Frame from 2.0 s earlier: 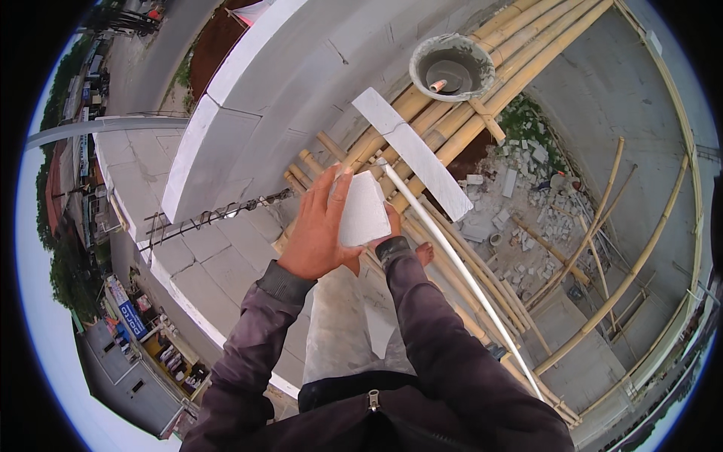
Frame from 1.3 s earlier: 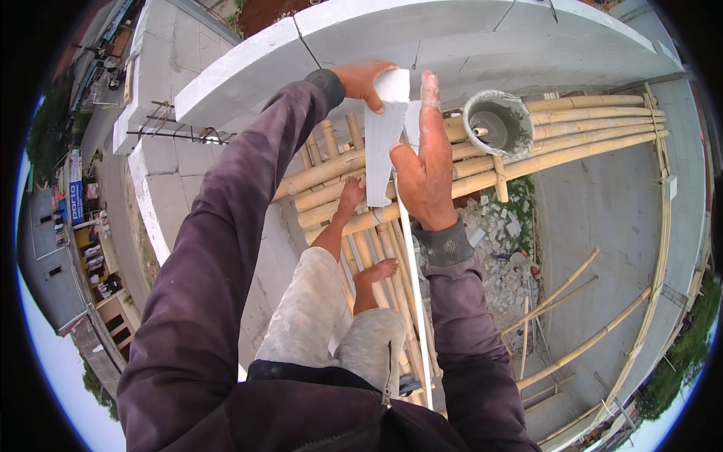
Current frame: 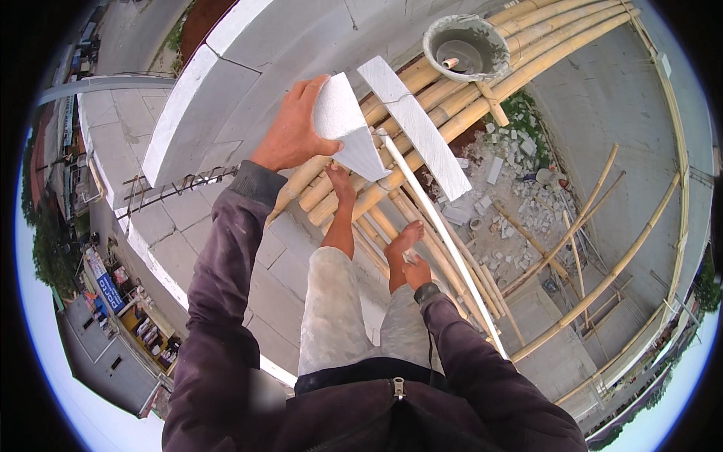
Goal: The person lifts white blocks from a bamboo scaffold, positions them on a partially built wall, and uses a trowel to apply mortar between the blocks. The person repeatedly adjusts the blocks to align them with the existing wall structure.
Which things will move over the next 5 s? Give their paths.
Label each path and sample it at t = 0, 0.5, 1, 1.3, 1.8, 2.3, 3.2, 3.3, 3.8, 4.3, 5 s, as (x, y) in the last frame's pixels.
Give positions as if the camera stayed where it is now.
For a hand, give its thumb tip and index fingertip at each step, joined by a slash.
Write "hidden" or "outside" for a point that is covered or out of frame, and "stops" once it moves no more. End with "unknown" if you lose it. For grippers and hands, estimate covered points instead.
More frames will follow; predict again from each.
long white block with a chipped end: (349, 128) (372, 200) (370, 220) (374, 224) (390, 232) (399, 257) (378, 209) (369, 190) (309, 191) (292, 211) (298, 214)
long white block with a ridged face: (416, 125) (416, 125) (416, 125) (416, 125) (416, 125) (416, 125) (416, 125) (416, 125) (416, 125) (416, 125) (444, 182)
left hand: (332, 145)/(324, 80) (357, 243)/(344, 179) (363, 283)/(365, 233) (365, 296)/(367, 252) (380, 281)/(360, 238) (382, 228)/(384, 242) (416, 178)/(404, 194) (391, 170)/(381, 187) (275, 241)/(271, 192) (268, 258)/(260, 215) (281, 256)/(266, 214)
right hand: (402, 262)/(409, 251) (400, 245)/(398, 242) (391, 211)/(379, 225) (379, 198)/(374, 215) (401, 203)/(387, 213) (422, 223)/(407, 226) (407, 211)/(388, 205) (382, 202)/(369, 198) (414, 170)/(440, 141) (423, 165)/(431, 133) (451, 185)/(458, 178)

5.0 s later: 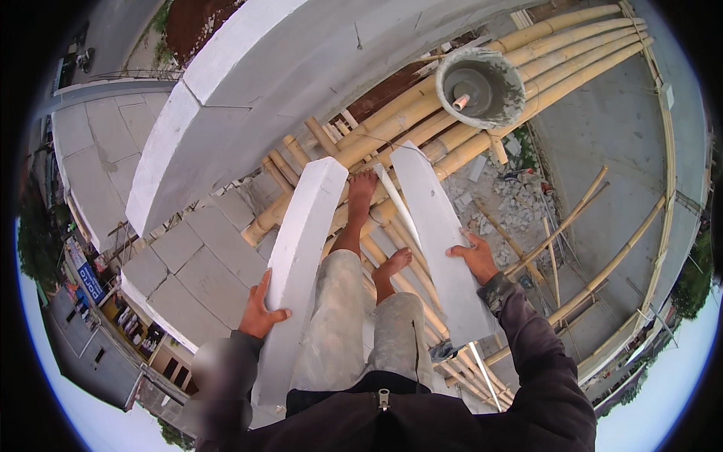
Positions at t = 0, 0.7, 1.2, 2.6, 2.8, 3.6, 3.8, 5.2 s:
long white block with a chipped end: (299, 271) (282, 284) (271, 283) (247, 224) (250, 196) outside outside hidden
long white block with a ridged face: (443, 243) (451, 269) (456, 242) (512, 298) (521, 301) (551, 234) (562, 223) (636, 126)
left hand: (287, 316)/(266, 269) (271, 317)/(254, 279) (267, 310)/(250, 275) (237, 276)/(226, 227) (229, 262)/(222, 203) outside outside unknown
right hand: (450, 249)/(455, 233) (454, 251)/(454, 248) (445, 266)/(455, 242) (506, 312)/(533, 280) (518, 313)/(541, 289) (544, 267)/(545, 266) (551, 258)/(553, 256) (640, 142)/(633, 153)

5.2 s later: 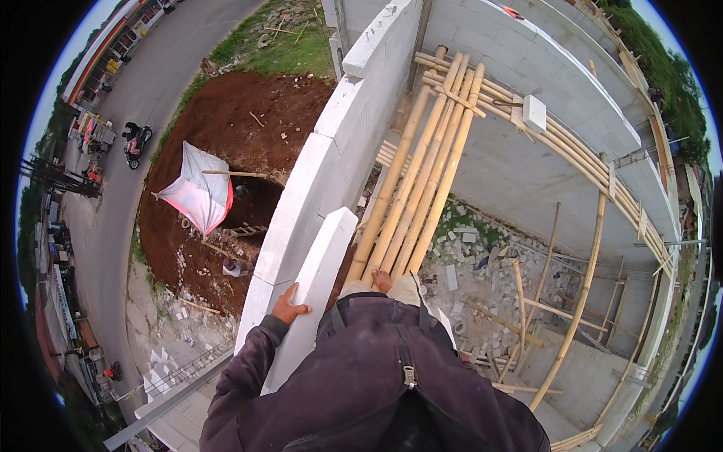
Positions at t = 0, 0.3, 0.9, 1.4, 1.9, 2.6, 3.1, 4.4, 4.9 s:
long white block with a chipped end: (313, 292) (338, 251) (401, 176) (429, 162) (431, 164) (429, 141) stops
long white block with a ridged face: (446, 328) (469, 279) (473, 257) (465, 274) (477, 231) (436, 136) (387, 77) (326, 108) (329, 107)
left hand: (309, 309)/(295, 282) (334, 260)/(321, 235) (396, 186)/(392, 162) (430, 172)/(428, 151) (431, 178)/(425, 161) (426, 131)/(430, 141) (407, 91)/(362, 74) (321, 139)/(311, 107) (322, 124)/(310, 108)
right hand: (443, 354)/(452, 351) (468, 303)/(483, 298) (470, 274)/(488, 267) (464, 287)/(479, 281) (481, 241)/(493, 234) (456, 140)/(458, 145) (399, 125)/(417, 107) (448, 223)/(452, 215) (443, 221)/(447, 217)

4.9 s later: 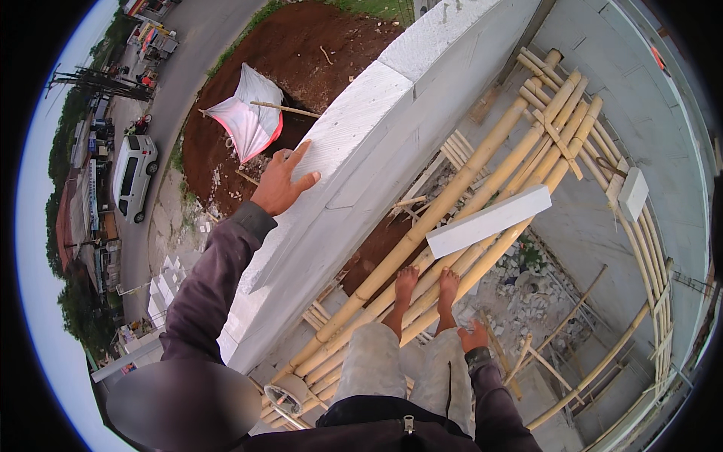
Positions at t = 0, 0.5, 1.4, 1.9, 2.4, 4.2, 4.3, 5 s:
long white block with a ridged face: (337, 145) (304, 175) (279, 190) (307, 163) (325, 169) (218, 321) (218, 327) (214, 345)
left hand: (315, 181)/(304, 140) (274, 269)/(247, 211) (253, 262)/(235, 229) (276, 261)/(249, 222) (292, 258)/(263, 225) (266, 347)/(252, 342) (270, 351)/(255, 345) (291, 375)/(288, 371)
right hand: (458, 329)/(468, 318) (420, 322)/(426, 309) (409, 332)/(415, 322) (408, 327)/(414, 317) (409, 192)/(411, 173) (237, 314)/(204, 308) (234, 319)/(202, 312) (219, 350)/(194, 333)

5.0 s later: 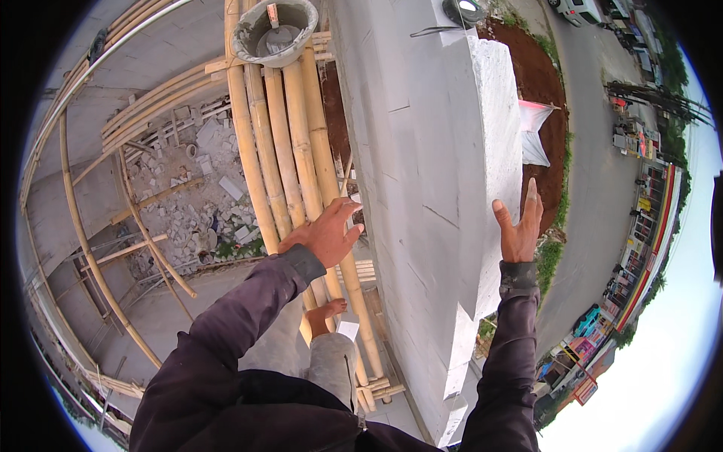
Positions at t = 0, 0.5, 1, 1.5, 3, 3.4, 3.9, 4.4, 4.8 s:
long white block with a chipped end: (348, 331) (348, 331) (348, 331) (348, 331) (348, 331) (348, 331) (333, 342) (345, 373) (396, 409)
long white block with a ridged face: (495, 169) (492, 167) (470, 174) (487, 206) (493, 219) stops
left hand: (357, 231)/(358, 208) (485, 222)/(455, 193) (461, 184)/(434, 167) (470, 169)/(447, 145) (358, 304)/(364, 287) (419, 339)/(431, 344) (445, 333)/(462, 344) (427, 344)/(447, 348) (400, 426)/(411, 402)
right hand: (490, 204)/(533, 181) (475, 250)/(517, 218) (499, 295)/(517, 290) (481, 303)/(493, 290) (356, 350)/(365, 347) (313, 339)/(303, 345) (340, 332)/(315, 336) (342, 384)/(343, 371) (388, 430)/(388, 406)

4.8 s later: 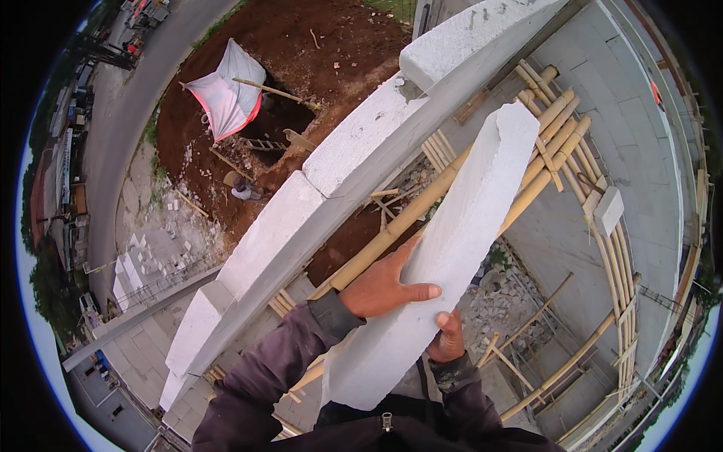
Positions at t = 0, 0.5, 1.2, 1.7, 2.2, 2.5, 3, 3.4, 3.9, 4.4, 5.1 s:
long white block with a chipped end: (438, 254) (275, 118) (319, 140) (332, 137) (327, 172) (327, 172) (327, 172) (321, 180) (319, 164) (329, 151) (277, 173)
left hand: (432, 290)/(411, 236) (265, 195)/(240, 110) (302, 203)/(287, 148) (312, 203)/(300, 151) (294, 196)/(282, 165) (308, 307)/(303, 296) (259, 293)/(219, 256) (257, 282)/(226, 246) (279, 259)/(252, 221) (340, 169)/(321, 122) (264, 220)/(247, 175)
right hand: (440, 316)/(425, 280) (347, 298)/(351, 262) (429, 314)/(436, 301) (424, 321)/(430, 310) (417, 311)/(421, 300) (411, 302)/(415, 291) (394, 308)/(397, 296) (386, 316)/(390, 305) (350, 332)/(355, 323) (352, 327)/(354, 321) (358, 326)/(359, 321)

